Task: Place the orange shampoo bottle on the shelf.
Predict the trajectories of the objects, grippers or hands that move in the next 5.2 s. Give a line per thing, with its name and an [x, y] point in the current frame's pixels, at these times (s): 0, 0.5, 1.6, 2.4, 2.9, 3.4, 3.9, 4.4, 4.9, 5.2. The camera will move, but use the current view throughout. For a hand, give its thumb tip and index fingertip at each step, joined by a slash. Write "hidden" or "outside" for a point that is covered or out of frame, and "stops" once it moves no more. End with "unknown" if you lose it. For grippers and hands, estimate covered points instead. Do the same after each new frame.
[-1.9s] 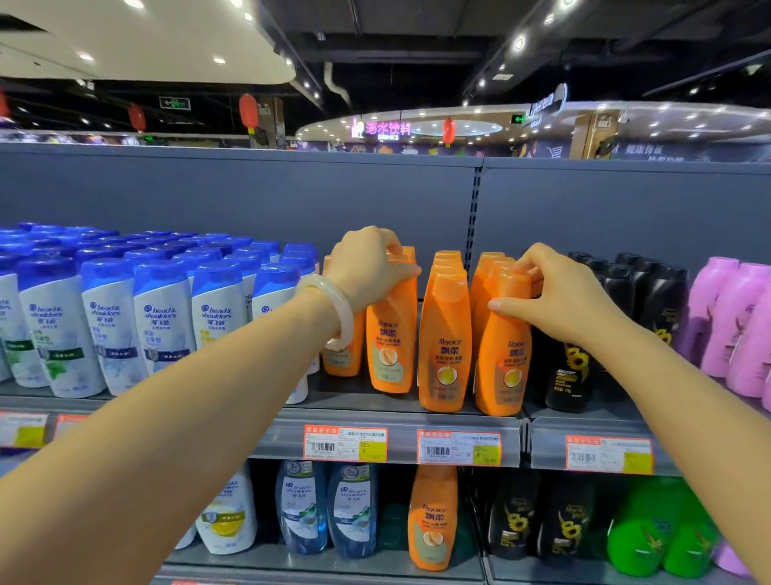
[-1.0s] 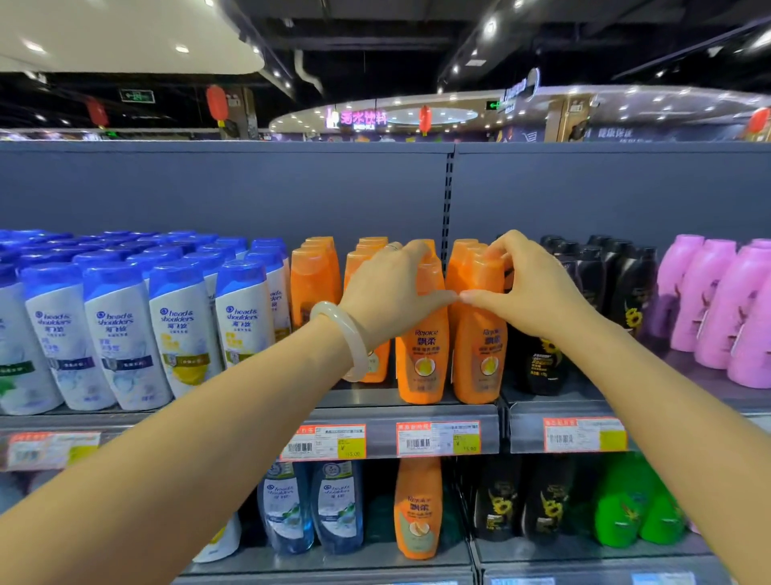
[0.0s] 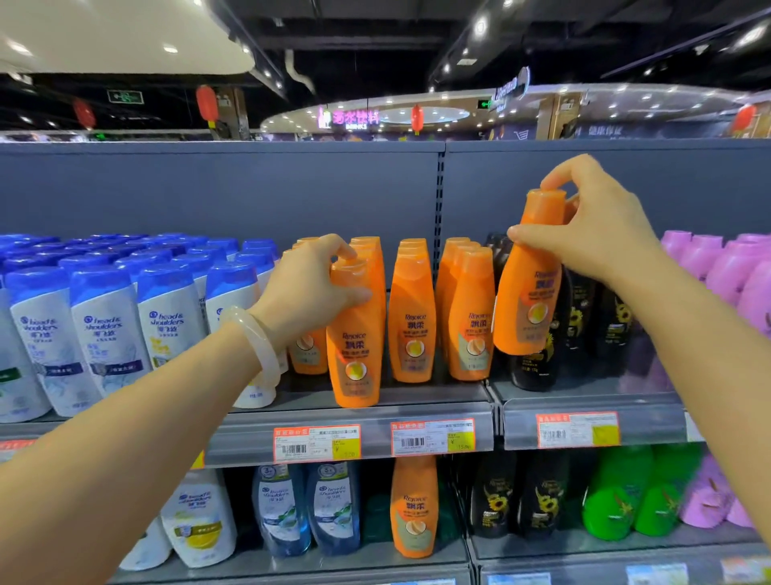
orange shampoo bottle with yellow emblem: [530, 277] [497, 303] [474, 319] [323, 330] [373, 303] [485, 309] [471, 328] stops
orange shampoo bottle with yellow emblem: [354, 334] [410, 333] [407, 338] [407, 338] [407, 338] [413, 331] stops
orange shampoo bottle with grey-green label: [366, 350] [366, 350] [366, 350] [366, 350] [366, 350] [366, 350] [366, 350] [366, 350] [366, 350] [355, 316]
orange shampoo bottle with grey-green label: [307, 338] [307, 338] [307, 338] [307, 338] [307, 338] [307, 338] [307, 338] [307, 338] [307, 338] [306, 312]
left hand: [374, 285]/[355, 248] [430, 280]/[411, 244] [331, 267]/[340, 254] [257, 228]/[284, 208] [309, 240]/[326, 227] [435, 309]/[413, 242] [426, 290]/[411, 235] [414, 368]/[382, 328] [323, 255]/[320, 223] [323, 279]/[322, 243]
right hand: [506, 227]/[539, 185] [473, 252]/[498, 211] [446, 260]/[467, 222] [283, 277]/[316, 241] [340, 230]/[365, 200] [459, 249]/[480, 223] [441, 276]/[467, 244] [451, 292]/[493, 235] [346, 236]/[350, 210] [339, 275]/[346, 246]

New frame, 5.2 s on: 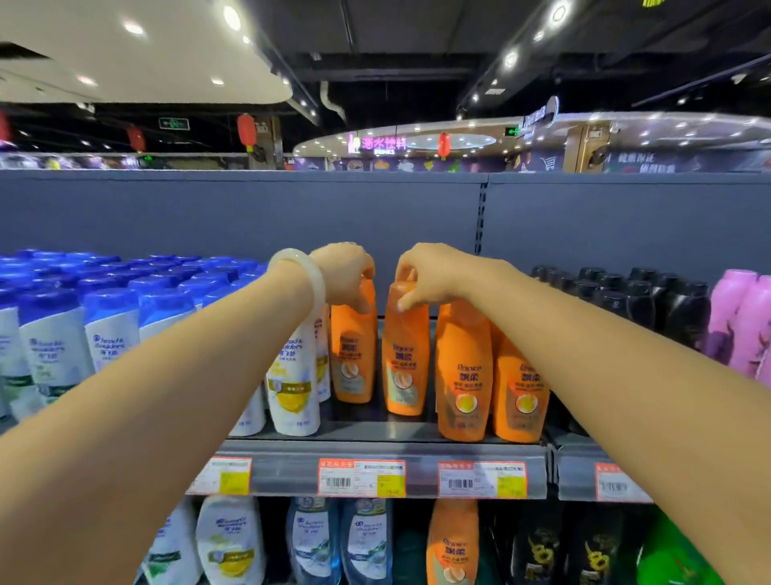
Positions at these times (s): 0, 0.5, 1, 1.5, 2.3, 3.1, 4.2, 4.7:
orange shampoo bottle with grey-green label: [353, 340] [352, 342] [350, 358] stops
left hand: [370, 308]/[369, 271] [370, 304]/[374, 275] [373, 322]/[361, 295] [362, 270]/[363, 260] [363, 281]/[364, 269] [361, 281]/[368, 271] [362, 273]/[372, 263] [359, 273]/[357, 247]
right hand: [388, 306]/[394, 276] [384, 309]/[387, 279] [392, 322]/[391, 287] [402, 272]/[402, 263] [397, 283]/[400, 263] [399, 286]/[392, 271] [404, 280]/[394, 259] [420, 268]/[419, 268]

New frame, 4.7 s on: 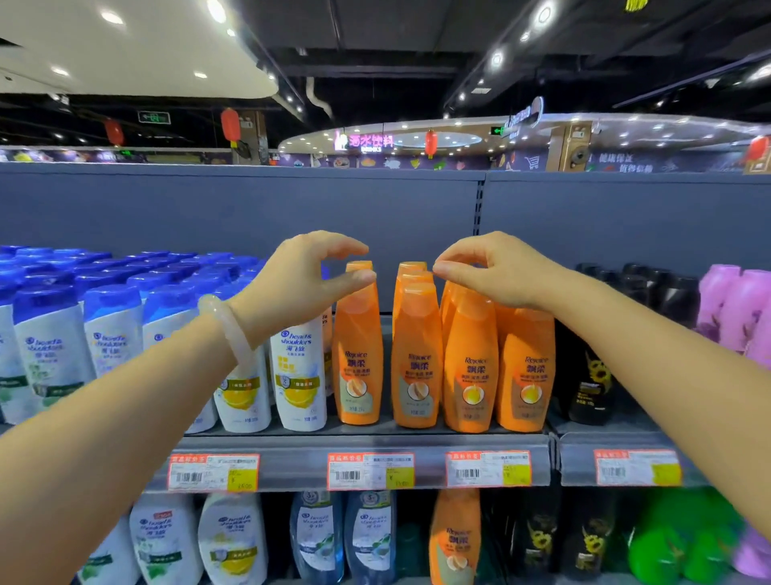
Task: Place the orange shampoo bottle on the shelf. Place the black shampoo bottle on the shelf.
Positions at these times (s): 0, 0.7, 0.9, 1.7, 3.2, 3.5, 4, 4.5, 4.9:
left hand: [371, 269]/[367, 243] [493, 454]/[495, 424] [491, 455]/[492, 422] [500, 440]/[494, 400] outside/[558, 566] outside outside outside outside
right hand: [431, 264]/[427, 264] [497, 421]/[549, 371] [503, 412]/[546, 372] [501, 402]/[542, 369] outside/[621, 581] outside outside outside outside

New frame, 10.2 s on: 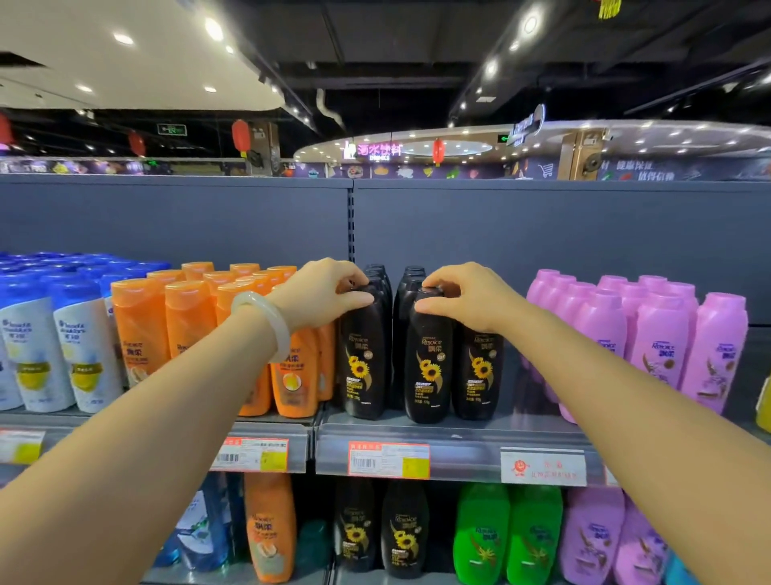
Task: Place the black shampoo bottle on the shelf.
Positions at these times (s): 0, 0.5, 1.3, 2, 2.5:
left hand: [372, 292]/[368, 278] [375, 287]/[366, 276] [443, 311]/[437, 274] [283, 262]/[279, 251] [278, 304]/[273, 277]
right hand: [412, 300]/[418, 282] [415, 298]/[426, 274] [475, 357]/[475, 341] [401, 277]/[408, 253] [313, 336]/[322, 295]

